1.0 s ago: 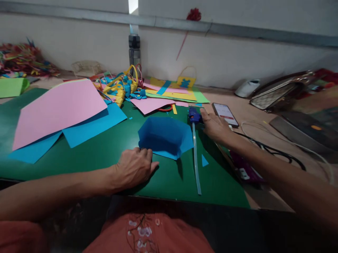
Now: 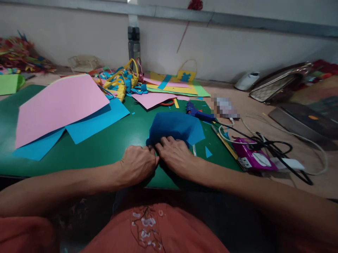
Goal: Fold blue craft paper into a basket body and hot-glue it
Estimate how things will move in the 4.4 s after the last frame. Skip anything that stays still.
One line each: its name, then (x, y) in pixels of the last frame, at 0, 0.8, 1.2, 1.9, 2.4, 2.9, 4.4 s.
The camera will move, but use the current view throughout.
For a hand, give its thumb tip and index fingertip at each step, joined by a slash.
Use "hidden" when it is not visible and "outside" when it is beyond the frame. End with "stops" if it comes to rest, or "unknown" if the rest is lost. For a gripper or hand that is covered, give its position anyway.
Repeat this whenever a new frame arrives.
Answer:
left hand: (157, 156)/(150, 151) (152, 155)/(148, 154) (152, 155)/(148, 154) (156, 155)/(147, 154) (158, 156)/(147, 154) (159, 156)/(147, 156) (153, 90)/(158, 91)
right hand: (162, 150)/(159, 148) (160, 150)/(157, 150) (161, 149)/(158, 150) (166, 153)/(168, 158) (171, 156)/(170, 155) (167, 153)/(166, 152) (203, 129)/(197, 132)

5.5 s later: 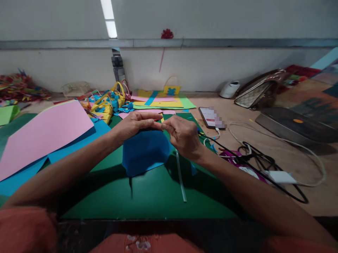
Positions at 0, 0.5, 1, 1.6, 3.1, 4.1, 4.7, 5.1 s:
folded blue paper basket body: (146, 153) (146, 153) (146, 153) (146, 153) (155, 128) (147, 143) (147, 140) (150, 137)
left hand: (159, 120)/(163, 116) (158, 119)/(161, 115) (130, 97)/(127, 110) (130, 107)/(132, 108) (124, 114)/(137, 124) (128, 146)/(133, 120) (129, 149)/(135, 124) (135, 148)/(132, 120)
right hand: (164, 122)/(164, 128) (171, 114)/(171, 123) (175, 122)/(174, 124) (171, 125)/(166, 123) (165, 134)/(163, 131) (164, 145)/(159, 131) (168, 143)/(161, 128) (171, 137)/(164, 130)

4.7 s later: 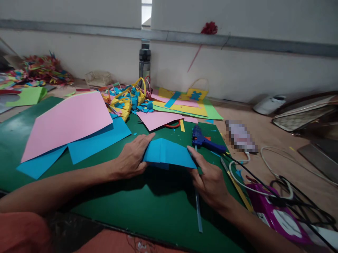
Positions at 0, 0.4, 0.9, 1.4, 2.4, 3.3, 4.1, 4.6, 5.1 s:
left hand: (146, 158)/(157, 134) (152, 159)/(155, 129) (161, 172)/(145, 126) unknown
right hand: (191, 163)/(185, 144) (197, 158)/(187, 145) (191, 153)/(178, 168) (180, 159)/(173, 177) (168, 181)/(166, 169) (179, 175)/(169, 177) (173, 173)/(177, 185) (177, 175)/(176, 172) (172, 195)/(167, 187)

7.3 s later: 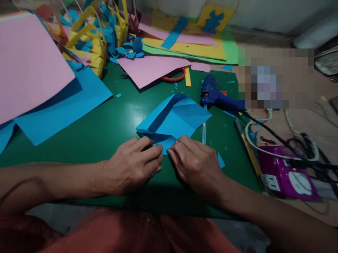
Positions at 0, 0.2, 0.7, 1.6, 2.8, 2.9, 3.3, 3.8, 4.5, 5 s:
left hand: (160, 165)/(161, 157) (161, 168)/(167, 155) (161, 170)/(166, 155) (161, 169)/(158, 159) (160, 168)/(159, 158) (160, 170)/(163, 156) (162, 174)/(162, 157) (163, 184)/(162, 157) (162, 179)/(160, 160) (163, 176)/(160, 162)
right hand: (171, 149)/(173, 155) (170, 148)/(173, 155) (186, 158)/(172, 152) (171, 152)/(169, 152) (171, 147)/(172, 152) (171, 147)/(173, 152) (173, 145)/(176, 149) (181, 165)/(172, 155) (184, 166)/(169, 154) (184, 162)/(170, 153)

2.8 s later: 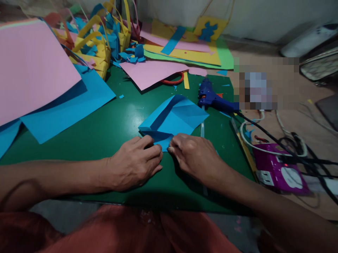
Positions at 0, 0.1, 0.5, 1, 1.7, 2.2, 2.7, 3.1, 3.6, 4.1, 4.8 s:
left hand: (162, 165)/(160, 156) (162, 166)/(165, 154) (163, 170)/(163, 155) (165, 180)/(163, 155) (163, 175)/(162, 158) (165, 173)/(161, 160) (165, 171)/(163, 159) (165, 173)/(169, 156) (165, 173)/(163, 158) (164, 173)/(162, 159) (164, 173)/(159, 159)
right hand: (171, 146)/(173, 150) (172, 145)/(174, 151) (174, 143)/(176, 148) (182, 162)/(172, 153) (185, 164)/(170, 152) (184, 159)/(171, 151) (181, 160)/(168, 151) (186, 160)/(172, 151) (184, 158)/(170, 148) (180, 154)/(169, 145) (174, 145)/(177, 151)

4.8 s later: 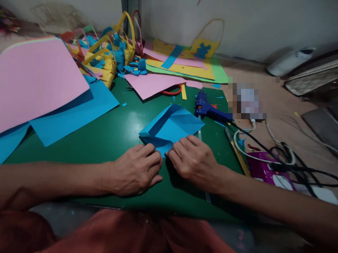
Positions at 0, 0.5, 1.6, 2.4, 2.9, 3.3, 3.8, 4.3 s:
folded blue paper basket body: (170, 128) (168, 128) (169, 129) (171, 130) (172, 130) (169, 124) (170, 130) (163, 128)
left hand: (162, 178)/(157, 164) (160, 173)/(154, 166) (162, 177)/(160, 163) (162, 178)/(166, 161) (157, 157)/(160, 155) (149, 143)/(148, 143) (142, 128)/(143, 129) (161, 163)/(151, 159)
right hand: (171, 150)/(175, 157) (164, 160)/(171, 166) (175, 157)/(178, 164) (179, 165)/(182, 172) (210, 120)/(201, 117) (213, 124)/(205, 120) (190, 140)/(188, 139) (175, 139)/(173, 143)

